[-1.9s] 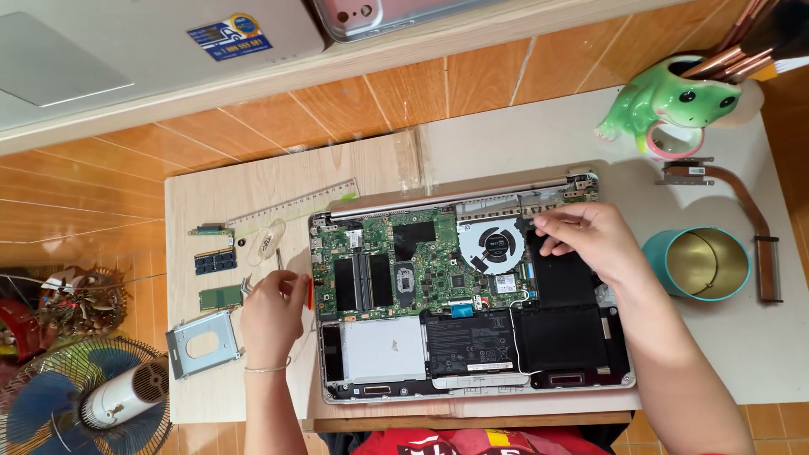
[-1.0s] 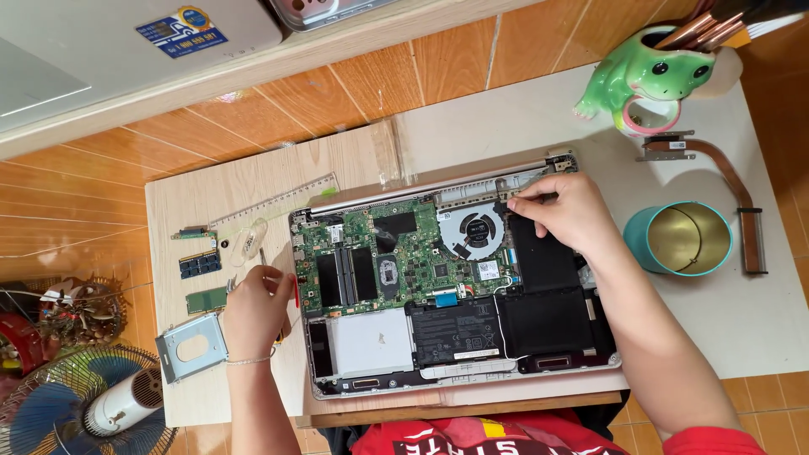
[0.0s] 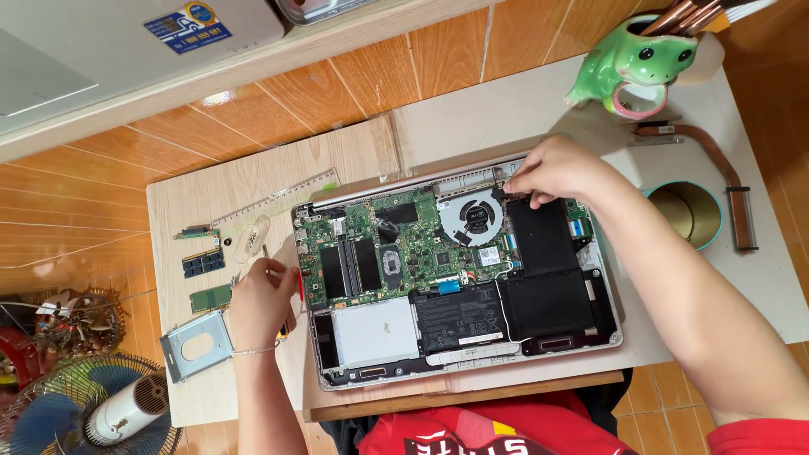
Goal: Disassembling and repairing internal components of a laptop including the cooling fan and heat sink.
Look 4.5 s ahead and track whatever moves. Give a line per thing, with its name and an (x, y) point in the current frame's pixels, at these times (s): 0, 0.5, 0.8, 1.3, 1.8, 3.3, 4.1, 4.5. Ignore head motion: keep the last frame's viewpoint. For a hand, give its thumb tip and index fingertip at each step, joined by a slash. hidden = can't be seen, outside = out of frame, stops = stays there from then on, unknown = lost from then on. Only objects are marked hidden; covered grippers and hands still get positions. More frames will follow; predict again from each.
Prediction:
yellow and black screwdriver: (269, 263) (269, 263) (269, 263) (269, 263) (269, 263) (245, 307) (447, 179) (344, 187)
left hand: (294, 269)/(282, 273) (293, 268)/(283, 272) (291, 266)/(275, 265) (497, 205)/(493, 182) (502, 199)/(499, 184) (254, 293)/(247, 279) (444, 214)/(455, 187) (351, 208)/(343, 184)
right hand: (508, 188)/(514, 188) (504, 189)/(515, 189) (503, 187)/(511, 187) (516, 170)/(509, 177) (515, 181)/(507, 168) (515, 190)/(510, 180) (510, 196)/(506, 183) (509, 196)/(505, 184)

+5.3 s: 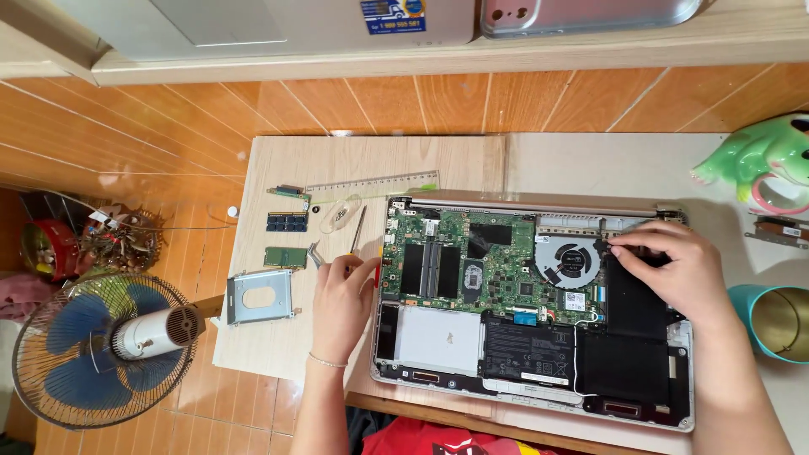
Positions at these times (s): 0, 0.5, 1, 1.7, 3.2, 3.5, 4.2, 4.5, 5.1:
yellow and red screwdriver: (378, 268) (378, 268) (375, 265) (580, 236) hidden hidden hidden hidden hidden
left hand: (369, 281)/(377, 260) (363, 289)/(365, 262) (374, 279)/(365, 275) (569, 251)/(577, 243) (657, 253)/(676, 238) (650, 249)/(669, 228) (656, 249)/(661, 242) (637, 240)/(632, 236) (578, 239)/(575, 238)
right hand: (615, 249)/(616, 238) (619, 249)/(619, 236) (623, 243)/(618, 233) (619, 255)/(618, 244) (627, 264)/(631, 240) (624, 263)/(632, 250) (623, 262)/(629, 243) (623, 262)/(627, 247) (619, 254)/(625, 253)

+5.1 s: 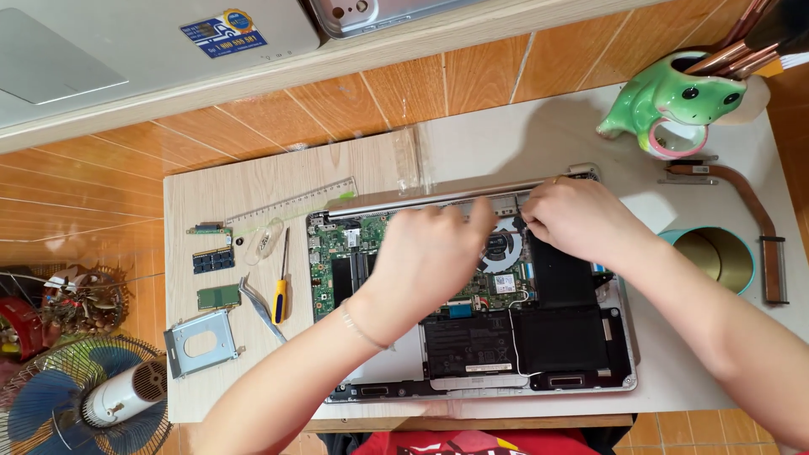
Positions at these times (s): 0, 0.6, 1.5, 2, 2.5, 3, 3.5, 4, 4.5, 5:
yellow and red screwdriver: hidden (452, 251) (426, 256) (439, 259) (462, 240) (492, 231) (456, 237) (386, 275) (369, 295) (386, 314)
left hand: (471, 227)/(467, 226) (446, 241)/(433, 234) (425, 255)/(415, 244) (433, 267)/(428, 252) (454, 259)/(452, 235) (490, 259)/(485, 235) (448, 252)/(448, 233) (374, 292)/(372, 270) (361, 313)/(355, 284) (377, 319)/(381, 308)
right hand: (535, 224)/(540, 222) (533, 230)/(536, 221) (548, 218)/(539, 206) (569, 199)/(554, 191) (543, 211)/(533, 199) (545, 212)/(535, 201) (526, 213)/(524, 203) (568, 207)/(574, 200) (694, 258)/(697, 251) (533, 233)/(531, 216)

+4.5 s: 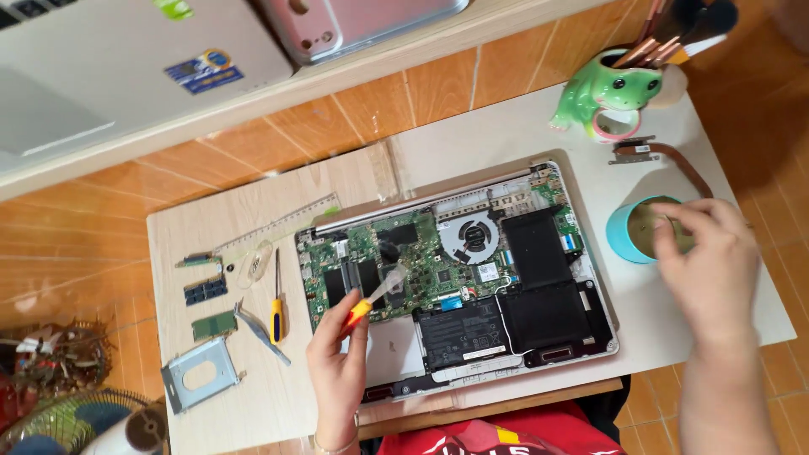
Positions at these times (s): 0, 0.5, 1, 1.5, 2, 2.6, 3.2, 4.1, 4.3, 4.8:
yellow and red screwdriver: (369, 301) (389, 317) (395, 315) (398, 314) (400, 313) (319, 323) (314, 290) stops
copper heat sink pipe: (690, 169) (690, 169) (690, 169) (690, 169) (690, 169) (690, 169) (690, 169) (690, 169) (690, 169) (722, 164)
left hand: (363, 320)/(354, 293) (379, 324)/(382, 313) (383, 325)/(387, 310) (385, 323)/(388, 308) (385, 323)/(390, 308) (324, 344)/(311, 329) (277, 334)/(265, 316) (242, 336)/(226, 322) (257, 327)/(245, 312) (256, 343)/(252, 334)
right hand: (659, 224)/(660, 218) (515, 222)/(510, 207) (514, 214)/(516, 201) (520, 228)/(515, 204) (460, 277)/(447, 235) (501, 310)/(513, 241) (516, 343)/(528, 297) (767, 161)/(782, 148) (724, 173)/(745, 149) (711, 172)/(724, 162)

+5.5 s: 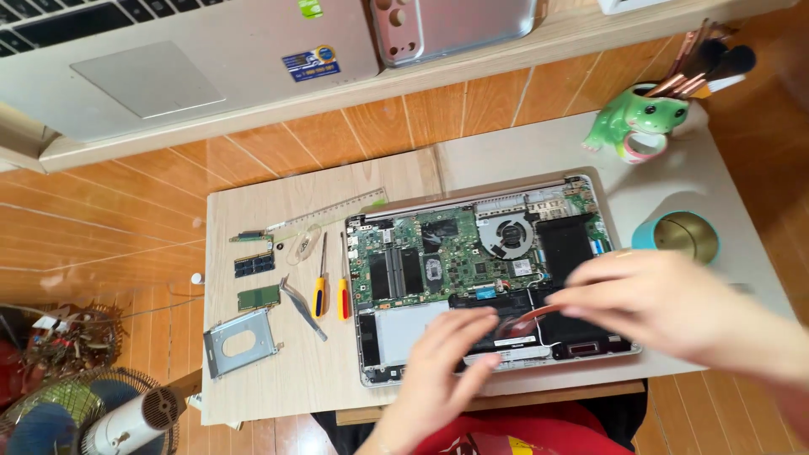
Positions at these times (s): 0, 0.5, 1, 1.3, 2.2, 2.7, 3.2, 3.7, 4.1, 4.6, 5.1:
copper heat sink pipe: (556, 307) (451, 236) (457, 228) (458, 227) stops
left hand: (488, 352)/(484, 318) (435, 276)/(437, 270) (443, 259)/(443, 255) (444, 258)/(443, 253) (441, 253)/(433, 242) (452, 301)/(450, 282) (443, 313)/(441, 283) (442, 313)/(441, 282) (444, 317)/(443, 282) (447, 315)/(443, 283) (450, 316)/(448, 284)
right hand: (581, 313)/(560, 296) (575, 172)/(573, 159) (552, 197)/(548, 187) (547, 196)/(545, 187) (499, 230)/(491, 211) (496, 230)/(492, 214) (479, 243)/(502, 208) (459, 246)/(504, 208) (459, 245)/(503, 207) (459, 244)/(503, 208) (448, 257)/(505, 205)

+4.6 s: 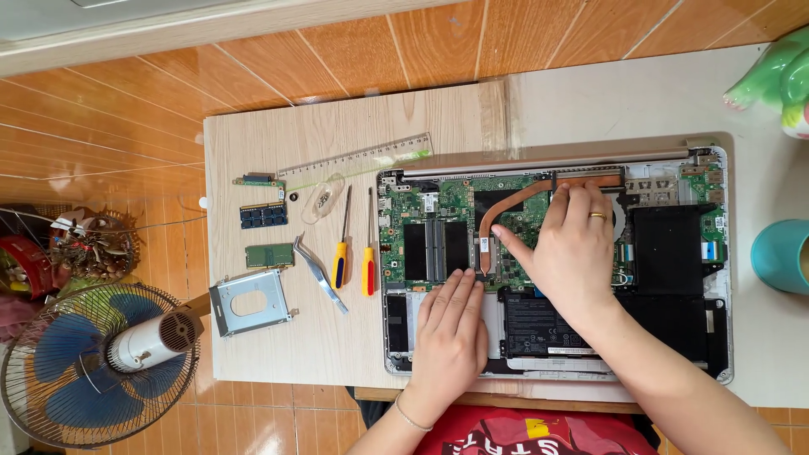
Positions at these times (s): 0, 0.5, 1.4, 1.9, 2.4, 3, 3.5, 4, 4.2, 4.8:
yellow and red screwdriver: (369, 245) (369, 245) (369, 245) (373, 251) (362, 336) outside outside outside outside (507, 435)
round teal tin: (791, 257) (791, 257) (791, 257) outside (643, 392) (587, 408) (597, 396) (604, 396) (606, 396) (651, 319)
left hand: (475, 318)/(475, 281) (480, 321)/(482, 284) (321, 337)/(316, 322) (374, 286)/(361, 265) (359, 374)/(347, 348) outside outside outside outside (497, 451)/(477, 437)
right hand: (499, 230)/(567, 191) (484, 246)/(571, 189) (736, 299)/(803, 289) (758, 306)/(802, 289) (596, 405)/(709, 371) (555, 429)/(631, 407) (562, 416)/(645, 395) (573, 414)/(656, 398) (573, 412)/(657, 398) (615, 343)/(713, 296)

